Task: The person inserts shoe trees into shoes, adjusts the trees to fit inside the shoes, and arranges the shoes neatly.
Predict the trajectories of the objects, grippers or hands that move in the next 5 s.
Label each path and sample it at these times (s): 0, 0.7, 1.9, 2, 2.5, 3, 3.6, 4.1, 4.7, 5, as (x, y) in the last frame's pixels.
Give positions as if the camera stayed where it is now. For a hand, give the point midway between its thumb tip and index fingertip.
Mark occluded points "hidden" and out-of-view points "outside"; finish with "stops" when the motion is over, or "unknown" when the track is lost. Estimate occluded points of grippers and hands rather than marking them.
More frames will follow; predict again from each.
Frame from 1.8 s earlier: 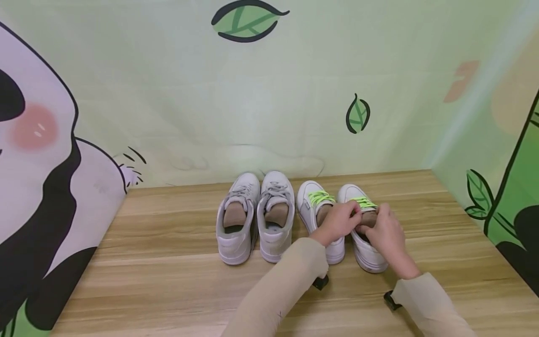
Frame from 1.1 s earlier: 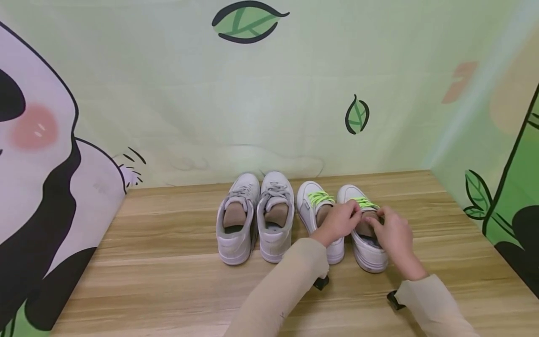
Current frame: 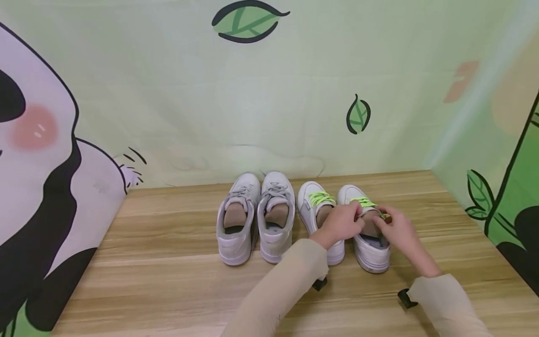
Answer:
right hand: (363, 209) (368, 209) (370, 210) (370, 211) (369, 217) (373, 221) (373, 221) (369, 216) stops

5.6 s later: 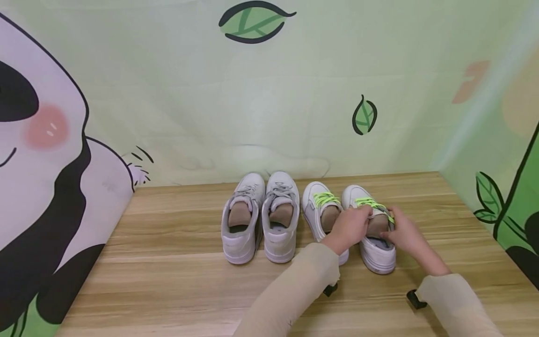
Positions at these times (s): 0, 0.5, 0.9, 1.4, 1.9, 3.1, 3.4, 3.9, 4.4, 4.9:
brown shoe tree: (378, 225) (378, 223) (375, 222) (374, 223) (375, 227) (373, 227) (373, 225) (374, 225) (368, 219) (364, 216)
white sneaker with green laces: (371, 228) (372, 228) (370, 229) (369, 229) (370, 229) (369, 229) (368, 229) (368, 229) (363, 222) (360, 219)
left hand: (359, 212) (356, 214) (357, 214) (356, 213) (355, 213) (350, 216) (340, 215) (328, 215) stops
right hand: (372, 217) (363, 214) (361, 220) (361, 219) (361, 209) (366, 208) (365, 211) (365, 210) (359, 205) (356, 203)

